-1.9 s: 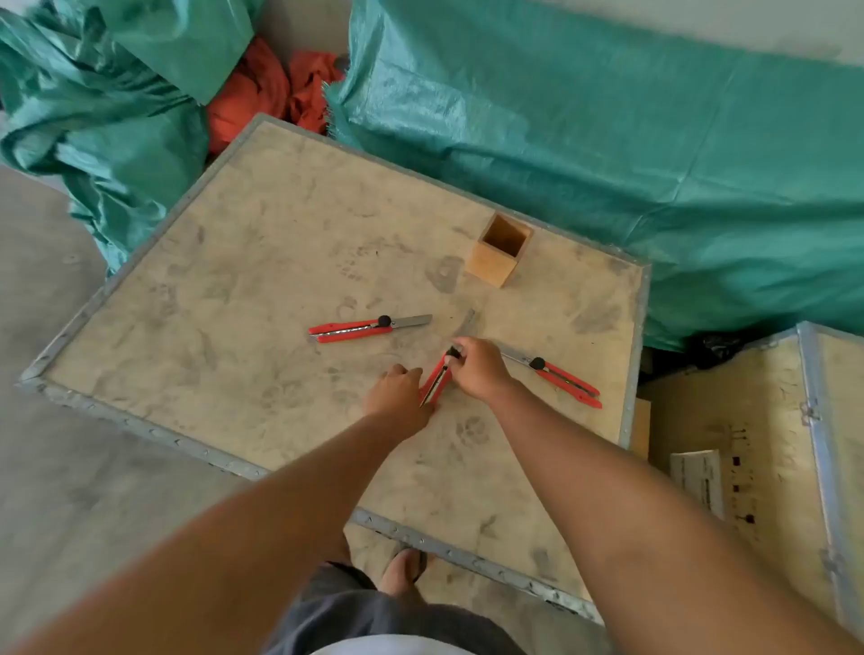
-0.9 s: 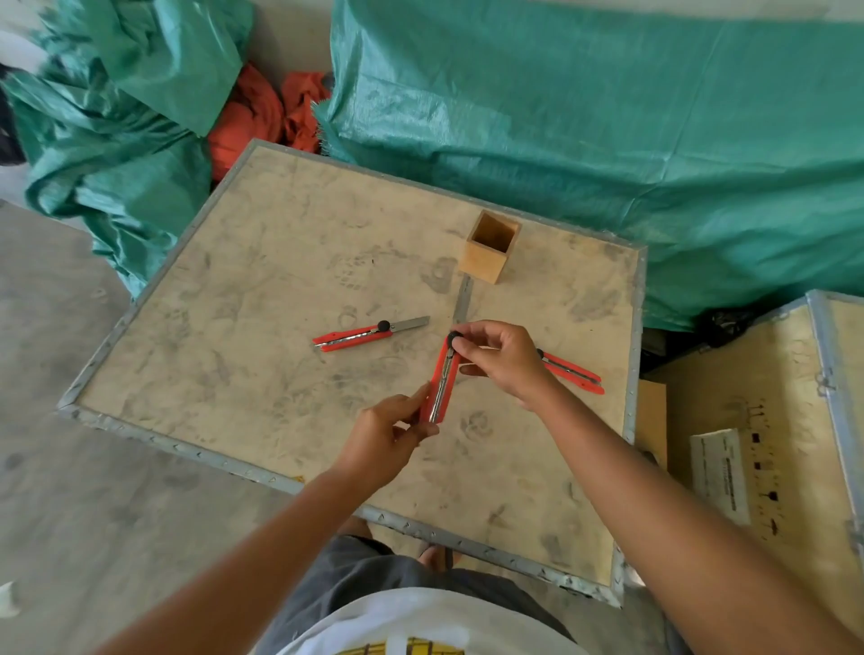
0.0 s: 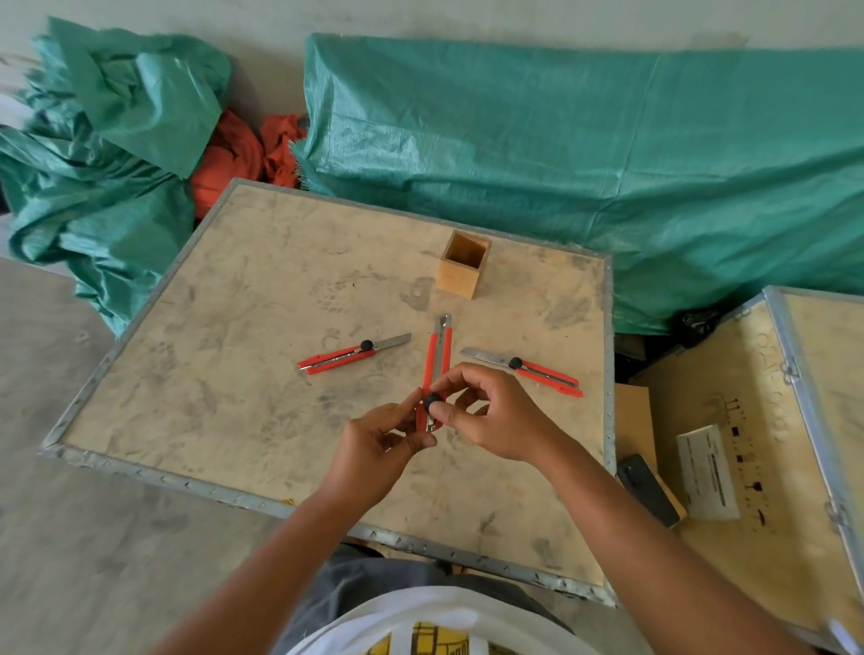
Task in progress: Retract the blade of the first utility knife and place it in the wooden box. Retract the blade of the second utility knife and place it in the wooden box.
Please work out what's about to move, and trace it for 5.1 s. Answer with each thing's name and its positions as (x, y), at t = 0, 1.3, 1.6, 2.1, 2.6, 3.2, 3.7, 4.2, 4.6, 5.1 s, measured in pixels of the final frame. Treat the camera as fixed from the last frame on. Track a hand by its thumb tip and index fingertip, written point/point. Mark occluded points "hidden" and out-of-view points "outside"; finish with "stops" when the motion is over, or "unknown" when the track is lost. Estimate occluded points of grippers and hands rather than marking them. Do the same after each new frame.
red utility knife: (436, 373) (486, 247) (485, 232) (476, 245) (475, 251) (482, 246) stops
red utility knife: (339, 357) (339, 357) (339, 357) (339, 357) (339, 357) (339, 357) (335, 352) (352, 355) (371, 338) (416, 326)
left hand: (433, 436)/(428, 385) (470, 294)/(474, 253) (466, 270)/(458, 231) (462, 268)/(458, 240) (460, 267)/(460, 240) (362, 321)/(353, 304) (324, 371)/(328, 360) (335, 375)/(346, 367) (355, 364)/(363, 350) (403, 368)/(406, 335)
right hand: (434, 407)/(432, 390) (494, 251)/(487, 237) (490, 235)/(483, 224) (483, 247)/(476, 239) (483, 253)/(477, 243) (405, 303)/(404, 292) (362, 351)/(367, 343) (378, 346)/(373, 343) (391, 310)/(392, 302) (429, 285)/(426, 272)

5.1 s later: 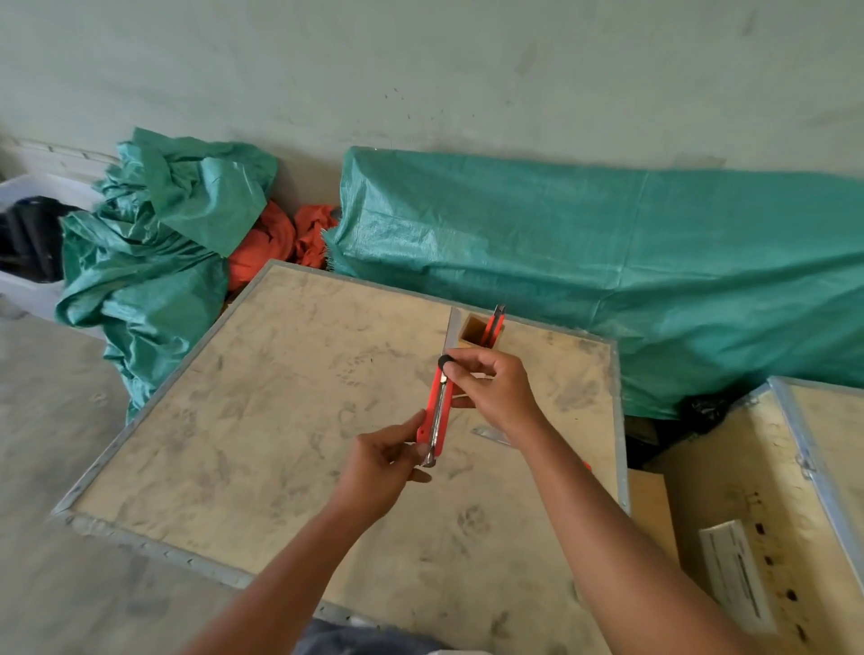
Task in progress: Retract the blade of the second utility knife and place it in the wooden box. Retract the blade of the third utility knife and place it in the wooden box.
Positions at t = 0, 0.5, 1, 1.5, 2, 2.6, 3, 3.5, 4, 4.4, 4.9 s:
red utility knife: (437, 409) (451, 379) (452, 376) (464, 379) (489, 339) (486, 308) (478, 318) stops
red utility knife: (585, 465) (585, 465) (585, 465) (585, 465) (585, 465) (585, 465) (585, 465) (585, 465) (585, 465) (550, 452) (546, 493)
left hand: (421, 448)/(425, 415) (432, 428)/(431, 393) (432, 426)/(432, 391) (440, 428)/(443, 393) (468, 382)/(469, 358) (474, 346)/(466, 324) (469, 348)/(469, 324) (478, 351)/(467, 328) (504, 426)/(502, 414) (495, 432)/(500, 420) (492, 443)/(500, 437)
right hand: (448, 369)/(446, 357) (447, 415)/(437, 397) (450, 415)/(438, 392) (457, 420)/(456, 403) (495, 354)/(489, 338) (491, 318)/(483, 307) (487, 327)/(479, 314) (507, 335)/(498, 321) (537, 419)/(527, 407) (534, 455)/(524, 441) (524, 472)/(516, 458)

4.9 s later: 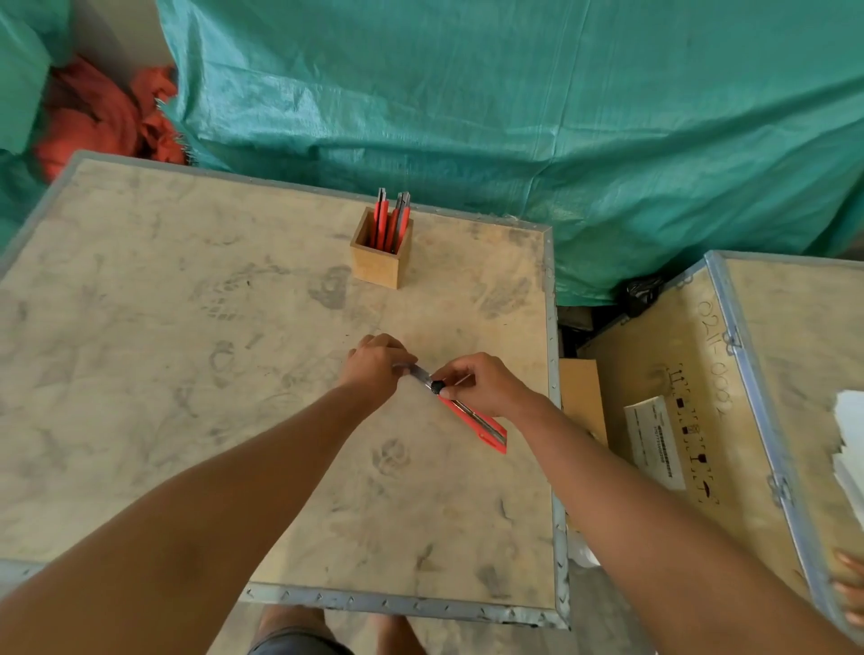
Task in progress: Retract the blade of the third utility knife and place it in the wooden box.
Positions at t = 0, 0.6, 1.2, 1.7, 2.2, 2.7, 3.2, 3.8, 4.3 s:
red utility knife: (470, 416) (424, 353) (391, 309) (370, 290) (371, 289) (358, 283) (384, 252) (401, 195) (395, 225)
left hand: (407, 368)/(416, 358) (385, 349)/(379, 309) (365, 393)/(363, 337) (348, 386)/(351, 332) (342, 385)/(348, 330) (335, 378)/(338, 319) (349, 334)/(360, 284) (375, 240)/(357, 201) (378, 250)/(372, 226)
right hand: (445, 396)/(435, 382) (413, 307)/(409, 286) (403, 264)/(409, 239) (380, 318)/(374, 299) (361, 345)/(374, 322) (347, 337)/(352, 301) (392, 262)/(393, 235) (406, 207)/(397, 190) (402, 235)/(394, 216)

